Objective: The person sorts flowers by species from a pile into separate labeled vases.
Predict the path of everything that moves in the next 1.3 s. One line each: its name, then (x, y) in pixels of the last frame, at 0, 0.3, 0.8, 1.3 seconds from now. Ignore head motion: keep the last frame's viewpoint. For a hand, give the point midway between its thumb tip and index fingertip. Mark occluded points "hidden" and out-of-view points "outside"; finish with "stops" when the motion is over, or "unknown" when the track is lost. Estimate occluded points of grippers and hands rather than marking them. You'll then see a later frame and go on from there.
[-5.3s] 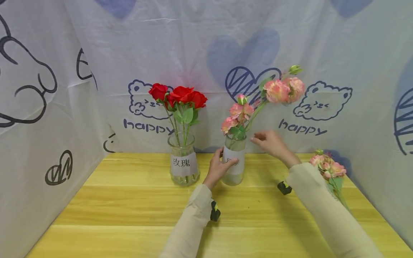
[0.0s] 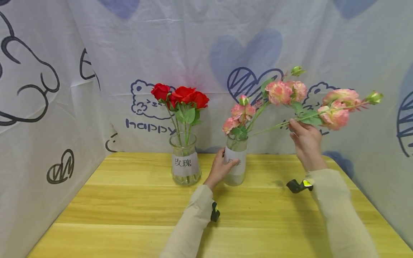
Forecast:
pink flower stem: (319, 113) (312, 109) (297, 102) (273, 90)
right hand: (285, 118) (277, 117) (264, 118) (252, 118)

